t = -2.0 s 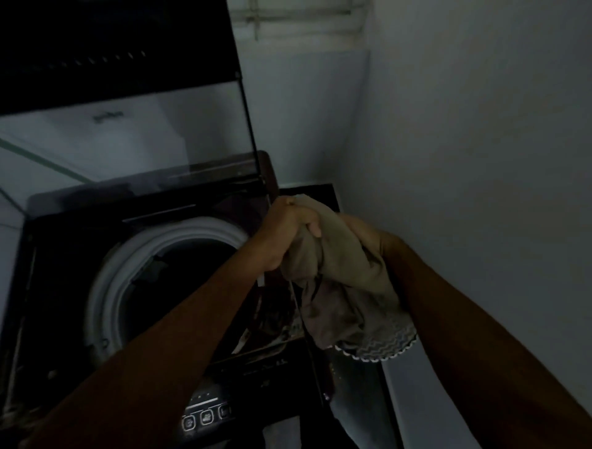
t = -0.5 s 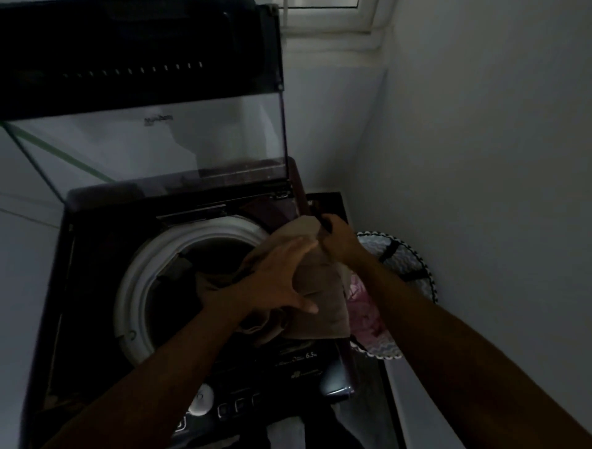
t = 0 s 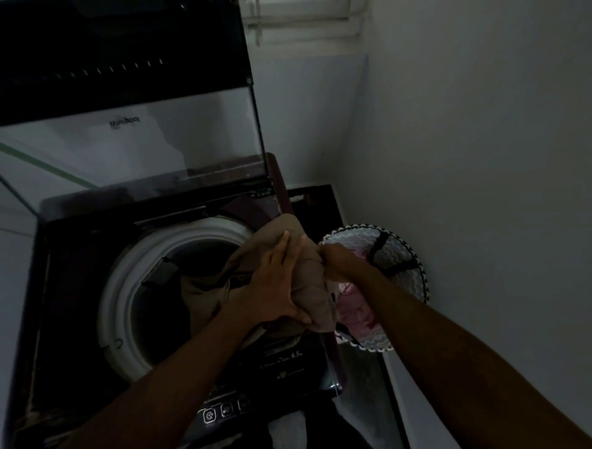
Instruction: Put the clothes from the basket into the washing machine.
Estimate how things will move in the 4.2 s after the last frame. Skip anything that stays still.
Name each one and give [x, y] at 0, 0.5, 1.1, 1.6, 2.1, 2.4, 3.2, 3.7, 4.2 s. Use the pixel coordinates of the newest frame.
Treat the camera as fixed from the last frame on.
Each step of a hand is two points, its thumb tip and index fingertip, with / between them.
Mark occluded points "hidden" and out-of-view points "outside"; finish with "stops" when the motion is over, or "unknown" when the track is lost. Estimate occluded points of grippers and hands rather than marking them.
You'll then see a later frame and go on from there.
brown cloth: [268, 278] [275, 279] [252, 274] [251, 297] [251, 280] [262, 286] [259, 271] [249, 285] [241, 279]
left hand: [313, 320]/[298, 235] [260, 250]/[251, 218] [196, 313]/[186, 284] [272, 279]/[263, 245] [306, 310]/[299, 235] [292, 266]/[285, 230] [189, 298]/[190, 284] [252, 276]/[248, 251] [298, 274]/[278, 225]
right hand: [307, 269]/[314, 263] [271, 232]/[274, 239] [203, 288]/[208, 281] [259, 256]/[258, 223] [303, 291]/[302, 242] [294, 253]/[290, 241] unknown

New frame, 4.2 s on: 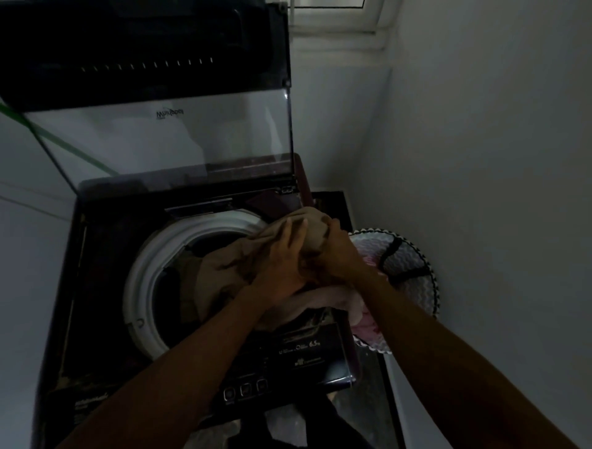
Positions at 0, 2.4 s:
brown cloth: [264, 268] [225, 287]
left hand: [318, 268]/[302, 220] [216, 270]/[216, 260]
right hand: [303, 260]/[324, 223] [232, 252]/[233, 252]

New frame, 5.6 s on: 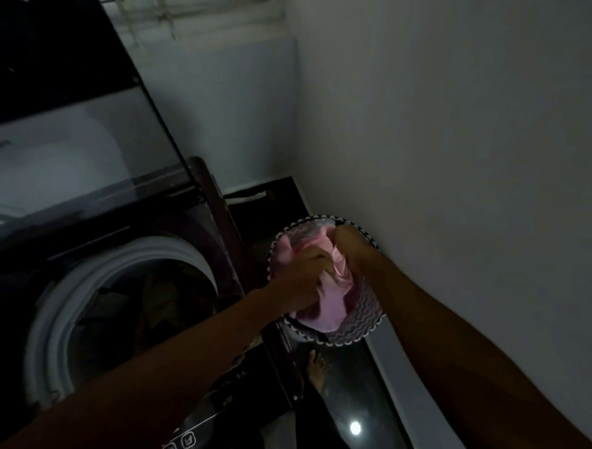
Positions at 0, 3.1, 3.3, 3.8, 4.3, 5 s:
pink cloth: [324, 282] [212, 304] [184, 306] [186, 303] [184, 307] [209, 299]
left hand: [322, 285]/[330, 266] [226, 281]/[223, 275] [174, 271]/[168, 272] [145, 342]/[128, 320] [228, 305]/[220, 265] [242, 293]/[237, 259]
right hand: [328, 233]/[325, 242] [244, 268]/[245, 266] [196, 261]/[195, 259] [165, 314]/[174, 304] [232, 298]/[224, 232] [252, 269]/[253, 272]

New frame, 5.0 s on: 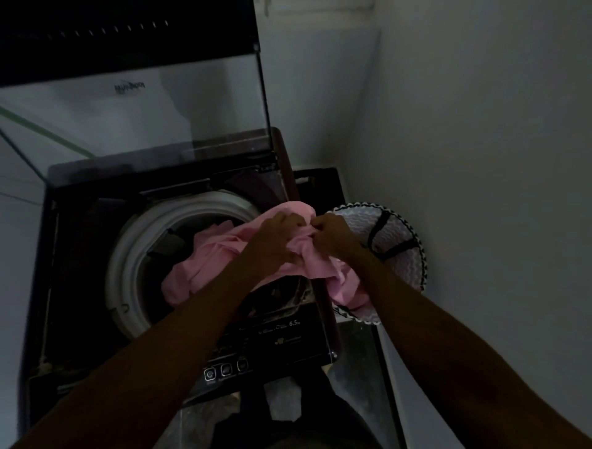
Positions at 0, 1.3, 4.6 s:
pink cloth: [273, 255] [244, 253] [230, 262]
left hand: [305, 255]/[302, 225] [210, 272]/[208, 246] [278, 248]/[285, 236]
right hand: [314, 237]/[313, 241] [216, 252]/[221, 247] [285, 244]/[303, 229]

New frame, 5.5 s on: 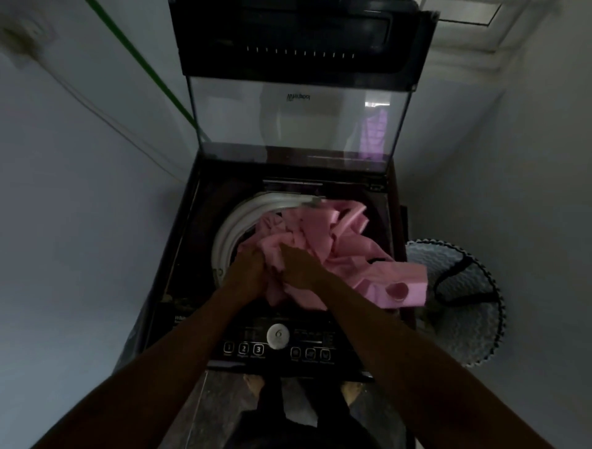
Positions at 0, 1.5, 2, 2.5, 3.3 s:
pink cloth: [324, 252] hidden hidden [292, 269] [300, 270]

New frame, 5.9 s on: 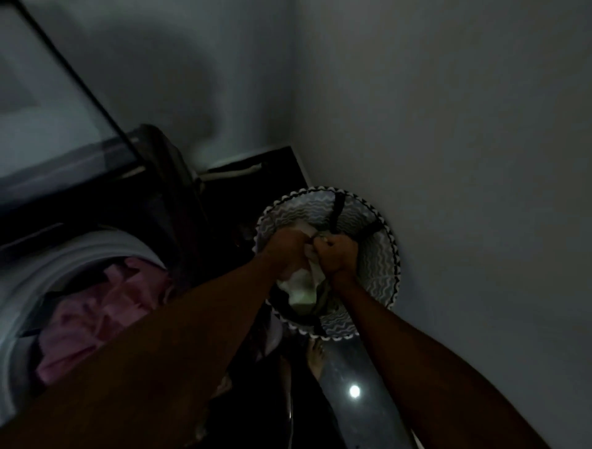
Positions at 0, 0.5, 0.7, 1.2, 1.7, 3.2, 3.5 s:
pale green patterned cloth: [303, 273] [289, 269] [264, 277] [7, 339] [165, 282] [122, 314] [148, 303]
left hand: [306, 253]/[306, 244] [263, 257]/[255, 222] [222, 236]/[218, 225] outside [23, 353]/[17, 339] outside/[13, 334] [16, 349]/[17, 313]
right hand: [314, 235]/[321, 257] [313, 191]/[329, 199] [290, 211]/[308, 201] outside [123, 312]/[120, 287] outside [73, 358]/[82, 336]

